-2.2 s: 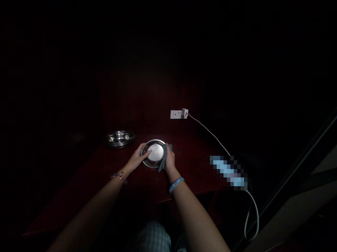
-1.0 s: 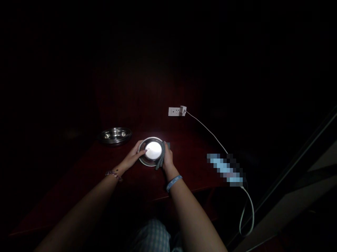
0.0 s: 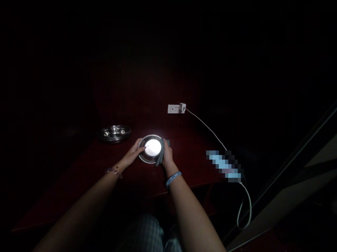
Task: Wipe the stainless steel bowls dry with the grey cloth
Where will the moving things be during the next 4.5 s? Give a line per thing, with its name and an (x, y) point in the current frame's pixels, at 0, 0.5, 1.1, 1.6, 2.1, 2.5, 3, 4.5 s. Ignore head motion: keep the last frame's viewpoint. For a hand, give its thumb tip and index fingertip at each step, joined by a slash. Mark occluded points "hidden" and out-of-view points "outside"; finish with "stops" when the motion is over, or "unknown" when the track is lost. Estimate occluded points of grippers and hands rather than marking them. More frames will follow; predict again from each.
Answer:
small stainless steel bowl: (151, 149) (153, 150) (152, 150) (153, 151) (147, 136) stops
grey cloth: (161, 153) (163, 154) (162, 154) (162, 156) (153, 142) (152, 144) (153, 144) (156, 142)
left hand: (146, 146)/(147, 140) (147, 147)/(148, 140) (149, 145)/(149, 142) (150, 145)/(149, 142) (144, 127)/(143, 131) (142, 132)/(140, 134) (143, 133)/(141, 136) (146, 135)/(141, 132)
right hand: (162, 138)/(160, 142) (163, 138)/(160, 143) (163, 139)/(160, 143) (163, 139)/(159, 143) (159, 129)/(152, 133) (157, 133)/(151, 134) (157, 132)/(151, 134) (158, 127)/(152, 132)

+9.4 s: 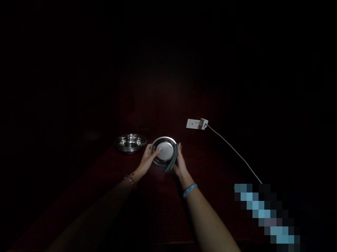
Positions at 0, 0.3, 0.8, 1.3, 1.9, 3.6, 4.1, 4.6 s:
small stainless steel bowl: (164, 151) (164, 149) (162, 151) (162, 154) (162, 153) (153, 149) (157, 153) (157, 153)
grey cloth: (173, 159) (172, 159) (172, 158) (172, 159) (171, 158) hidden (161, 150) (161, 150)
left hand: (161, 148)/(157, 146) (161, 147)/(156, 140) (159, 147)/(156, 139) (160, 149)/(157, 142) (156, 146)/(156, 146) (146, 143)/(148, 142) (149, 144)/(153, 143) (149, 144)/(152, 143)

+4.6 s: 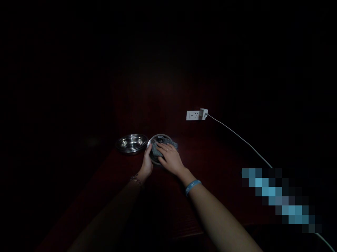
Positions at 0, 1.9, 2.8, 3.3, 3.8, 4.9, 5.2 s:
grey cloth: (164, 146) (188, 141) (185, 141) (178, 143) (167, 151) (167, 158) (167, 157)
left hand: (151, 142)/(154, 141) (144, 141)/(147, 139) (146, 141)/(148, 140) (144, 142)/(147, 140) (145, 141)/(147, 141) (149, 140)/(153, 140) (148, 140)/(152, 140)
right hand: (157, 156)/(153, 147) (195, 137)/(191, 136) (194, 138)/(188, 134) (185, 135)/(178, 135) (166, 141)/(164, 144) (160, 149)/(161, 151) (161, 147)/(162, 151)

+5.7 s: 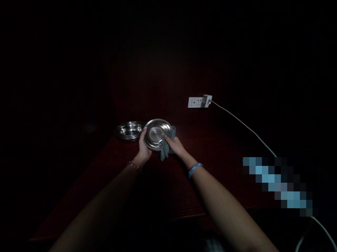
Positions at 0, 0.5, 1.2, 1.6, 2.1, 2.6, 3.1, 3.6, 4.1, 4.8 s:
small stainless steel bowl: (158, 134) (160, 135) (166, 130) (165, 130) (166, 134) stops
grey cloth: (167, 144) (167, 143) (170, 141) (170, 140) (173, 140) stops
left hand: (146, 126)/(150, 127) (148, 127)/(151, 128) (166, 138)/(159, 129) (162, 138)/(158, 129) (160, 139)/(160, 130) (159, 138)/(160, 131) (161, 137)/(161, 130) stops

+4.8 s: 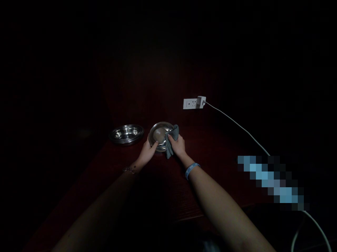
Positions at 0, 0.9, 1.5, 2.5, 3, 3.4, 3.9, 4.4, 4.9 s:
left hand: (158, 140)/(156, 132) (156, 143)/(157, 135) (159, 140)/(155, 131) (153, 138)/(152, 131) (161, 141)/(150, 128) (156, 140)/(153, 128) (151, 140)/(153, 135) (155, 141)/(154, 137) (155, 144)/(155, 137)

